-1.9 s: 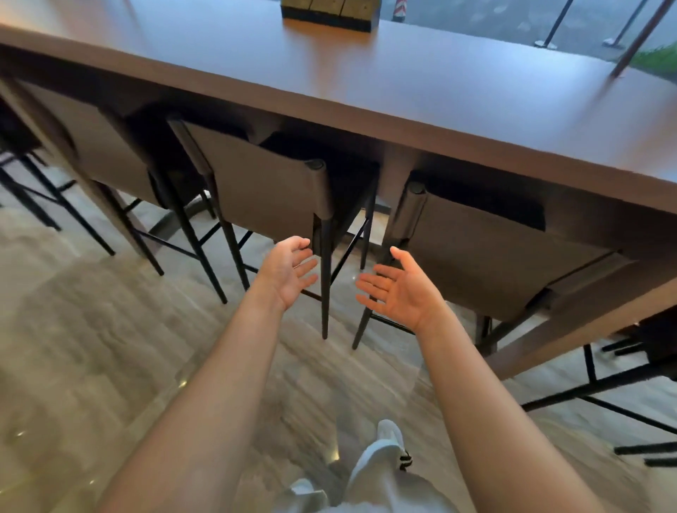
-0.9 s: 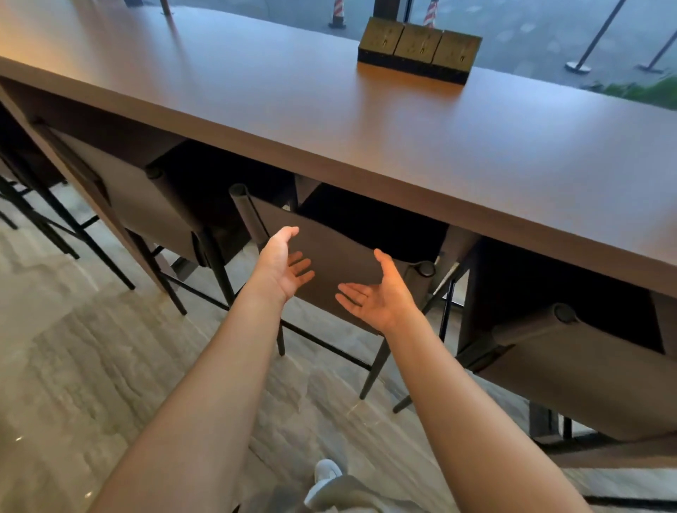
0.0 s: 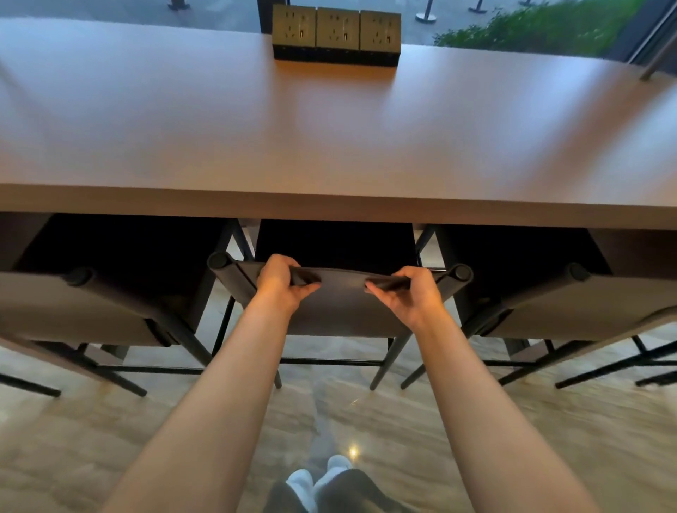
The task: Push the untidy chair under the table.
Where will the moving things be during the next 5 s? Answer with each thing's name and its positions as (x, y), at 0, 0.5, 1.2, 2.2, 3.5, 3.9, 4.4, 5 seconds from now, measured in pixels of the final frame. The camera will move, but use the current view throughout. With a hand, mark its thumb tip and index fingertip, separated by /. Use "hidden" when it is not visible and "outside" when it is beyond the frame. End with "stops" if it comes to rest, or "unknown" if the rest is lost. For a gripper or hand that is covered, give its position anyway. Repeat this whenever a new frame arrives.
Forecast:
brown leather-backed bar chair: (79, 307) (79, 307) (79, 307) (79, 307) (82, 295) (86, 295) (89, 298) outside
left hand: (302, 268)/(300, 262) (309, 277)/(307, 269) (288, 258)/(281, 267) outside outside/(15, 253) outside outside outside
right hand: (384, 278)/(386, 270) (397, 286)/(394, 274) (392, 273)/(390, 280) (65, 346)/(106, 358) (91, 263)/(92, 260) (89, 264)/(89, 258) (78, 270)/(78, 264) (52, 250)/(95, 266)

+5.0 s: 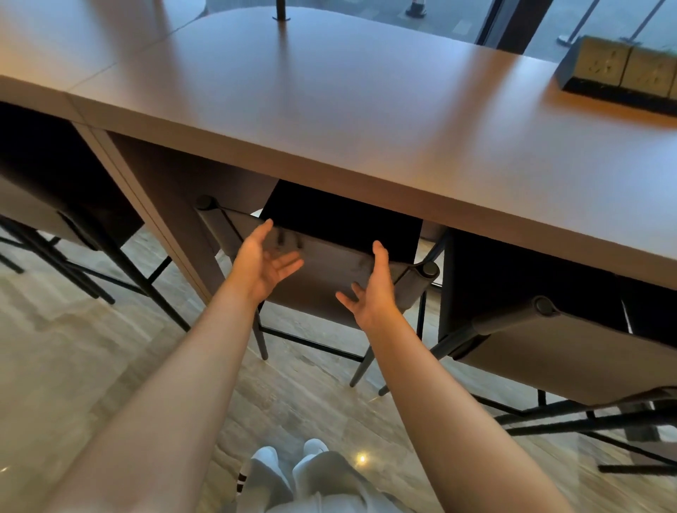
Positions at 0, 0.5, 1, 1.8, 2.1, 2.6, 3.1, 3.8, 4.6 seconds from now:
left hand: (278, 225)/(274, 229) (127, 265)/(144, 271) outside outside outside outside outside outside outside
right hand: (369, 242)/(367, 258) (238, 258)/(235, 275) (20, 293)/(20, 313) outside outside outside outside outside outside

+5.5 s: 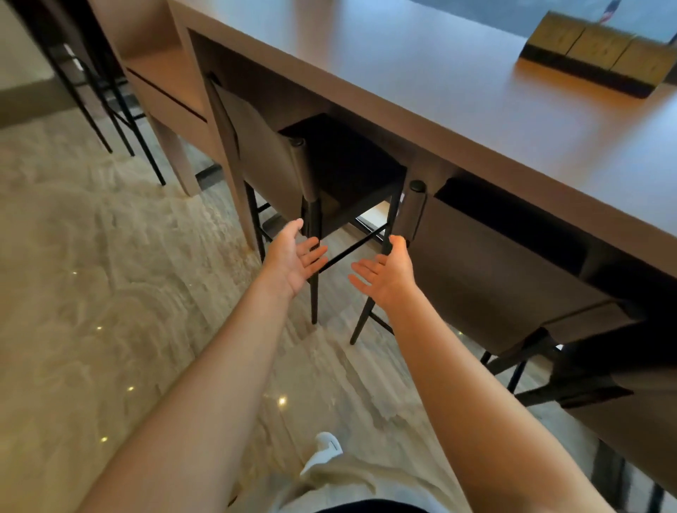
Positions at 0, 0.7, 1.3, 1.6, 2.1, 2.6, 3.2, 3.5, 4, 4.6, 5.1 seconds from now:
brown leather-backed bar chair: (270, 159) (270, 159) (270, 159) (270, 159) (278, 163) (298, 165) (298, 173) (299, 173) (301, 173) (297, 163) (297, 163)
left hand: (304, 221)/(300, 230) (193, 140)/(203, 156) (225, 103)/(230, 118) (242, 94)/(245, 112) (266, 114)/(269, 119) (284, 121)/(285, 123) (280, 125)/(283, 131) (282, 126)/(284, 132) (286, 120)/(286, 129) (254, 108)/(259, 118) (124, 96)/(135, 102)
right hand: (385, 234)/(371, 255) (262, 168)/(261, 194) (271, 122)/(284, 155) (280, 129)/(292, 151) (288, 143)/(292, 138) (315, 144)/(319, 141) (314, 149)/(319, 145) (316, 150)/(320, 146) (317, 147)/(320, 149) (306, 135)/(319, 162) (187, 121)/(205, 146)

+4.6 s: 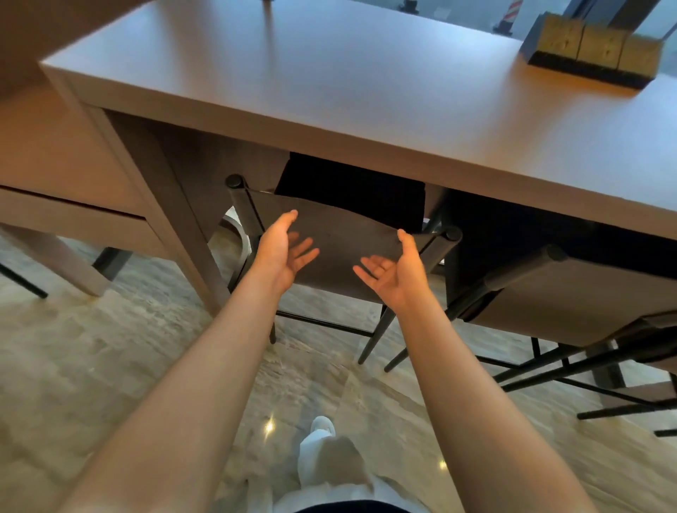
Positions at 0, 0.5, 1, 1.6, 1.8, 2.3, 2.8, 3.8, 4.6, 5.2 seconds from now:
left hand: (298, 213)/(293, 217) (94, 285)/(109, 282) outside outside outside outside outside outside outside outside
right hand: (392, 229)/(391, 246) (240, 283)/(251, 293) outside outside outside outside outside outside outside outside

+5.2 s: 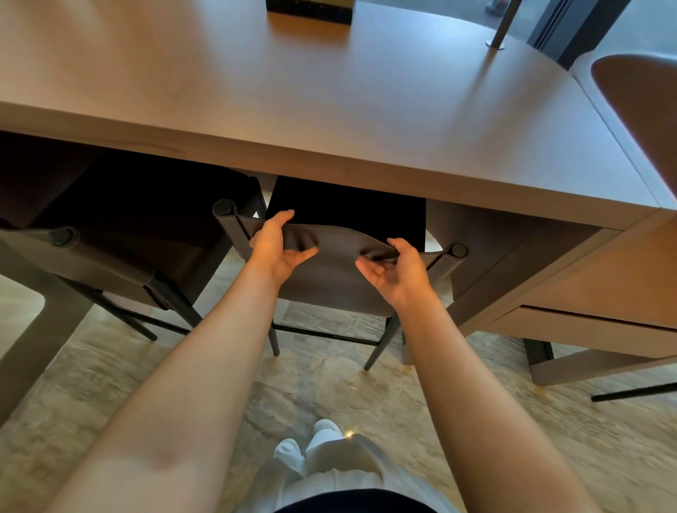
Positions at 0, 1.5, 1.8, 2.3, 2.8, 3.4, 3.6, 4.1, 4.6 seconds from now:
brown leather-backed bar chair: (79, 262) (79, 262) (79, 262) (67, 250) (83, 252) (112, 248) (109, 250) stops
left hand: (297, 214)/(288, 219) outside outside outside outside (7, 210)/(8, 188) (1, 215)/(13, 195) outside/(18, 196) outside/(8, 194)
right hand: (382, 243)/(377, 243) (14, 272)/(44, 292) outside/(1, 249) (20, 227)/(36, 226) (41, 226)/(52, 212) (88, 220)/(91, 209) (84, 222)/(93, 208) (81, 221)/(86, 209) (73, 221)/(77, 209)

